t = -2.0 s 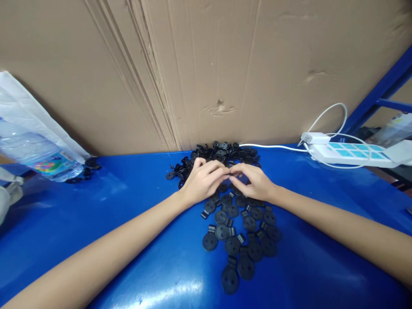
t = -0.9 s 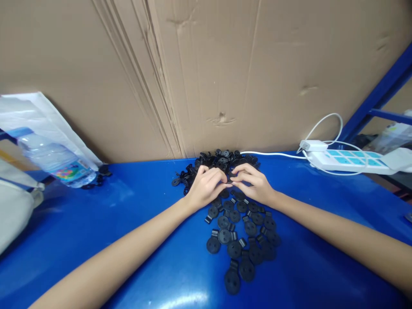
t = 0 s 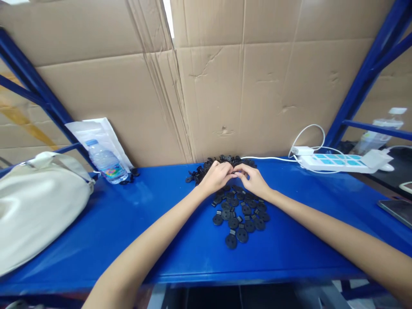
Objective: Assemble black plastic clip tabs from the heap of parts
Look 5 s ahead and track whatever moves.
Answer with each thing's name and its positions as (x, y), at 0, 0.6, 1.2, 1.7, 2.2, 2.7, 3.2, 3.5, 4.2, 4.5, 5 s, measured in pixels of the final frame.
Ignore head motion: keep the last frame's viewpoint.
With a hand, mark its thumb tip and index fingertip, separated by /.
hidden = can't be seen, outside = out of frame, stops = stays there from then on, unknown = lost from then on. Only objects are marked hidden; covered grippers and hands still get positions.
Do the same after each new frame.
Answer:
left hand: (238, 176)/(230, 175) (219, 173)/(216, 176) (228, 179)/(225, 178) (232, 177)/(231, 173) (235, 178)/(236, 171) (240, 181)/(237, 176) (236, 182)/(228, 187) (236, 181)/(229, 185) (234, 181)/(227, 187) (236, 183)/(229, 187) (234, 182)/(226, 189)
right hand: (237, 172)/(232, 173) (237, 176)/(236, 178) (239, 174)/(234, 173) (240, 175)/(233, 174) (238, 178)/(234, 169) (240, 182)/(242, 187) (239, 180)/(239, 183) (240, 180)/(238, 183) (238, 184)/(237, 187) stops

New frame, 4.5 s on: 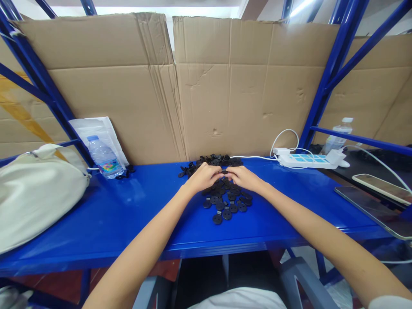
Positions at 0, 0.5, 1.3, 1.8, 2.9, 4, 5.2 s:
right hand: (227, 175)/(227, 180) (225, 176)/(227, 179) (225, 176)/(222, 177) (224, 177)/(219, 171) (226, 173)/(222, 169) (226, 175)/(220, 169) (224, 175)/(219, 173)

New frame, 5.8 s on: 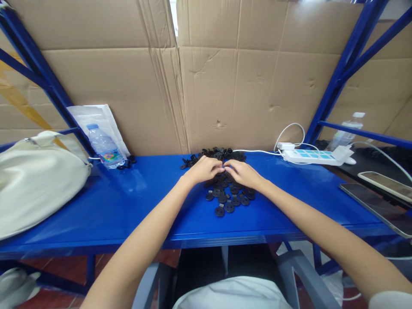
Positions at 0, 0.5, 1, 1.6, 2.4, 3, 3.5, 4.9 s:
black plastic clip tab: (224, 166) (223, 166) (225, 167) (226, 168) (226, 165) (224, 166) (224, 165) (215, 165)
left hand: (223, 170)/(219, 173) (220, 168)/(221, 167) (223, 169)/(222, 168) (223, 171)/(223, 170) (224, 168)/(226, 165) (224, 168)/(225, 166) (223, 167)/(224, 166) (216, 168)/(217, 168)
right hand: (227, 168)/(223, 169) (227, 169)/(224, 167) (227, 172)/(224, 169) (227, 171)/(225, 171) (228, 168)/(226, 166) (227, 167)/(227, 167) (273, 166)/(270, 165) unknown

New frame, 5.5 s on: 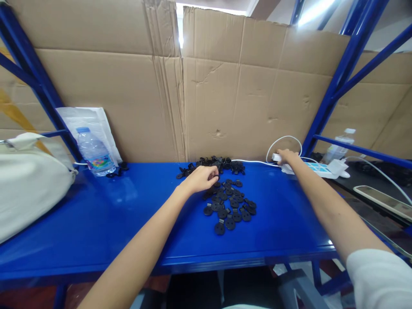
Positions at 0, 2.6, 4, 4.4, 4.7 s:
black plastic clip tab: (214, 176) (210, 177) (228, 178) (231, 179) (255, 187)
left hand: (216, 178)/(217, 179) (211, 181)/(213, 180) (228, 180)/(225, 179) (226, 182)/(226, 181) (211, 173)/(211, 175)
right hand: (279, 164)/(278, 155) outside (229, 179)/(229, 180) (234, 178)/(232, 179) (251, 185)/(252, 184)

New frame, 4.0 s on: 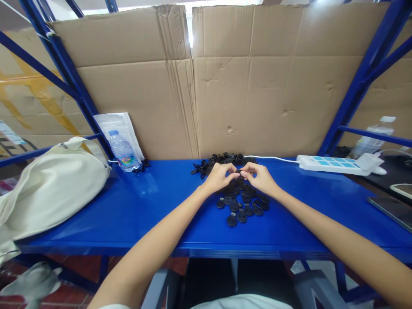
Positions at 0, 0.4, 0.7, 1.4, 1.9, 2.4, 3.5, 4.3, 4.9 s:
black plastic clip tab: (239, 172) (242, 173) (268, 181) (259, 186) (259, 186) hidden hidden hidden hidden
black plastic clip tab: hidden hidden hidden (248, 158) (250, 159) (239, 167) (239, 170) (241, 169) (241, 168)
left hand: (239, 174)/(237, 173) (237, 176)/(237, 175) (222, 167)/(223, 169) (218, 167)/(220, 168) (224, 167)/(225, 168) (237, 172)/(239, 166) (241, 173)/(238, 174) (241, 171)/(238, 174) (242, 170)/(239, 170)
right hand: (241, 172)/(240, 174) (245, 172)/(244, 173) (263, 179)/(265, 178) (249, 161)/(248, 160) (249, 156)/(252, 157) (240, 173)/(239, 164) (240, 175)/(240, 178) (239, 175)/(239, 178) (241, 171)/(242, 175)

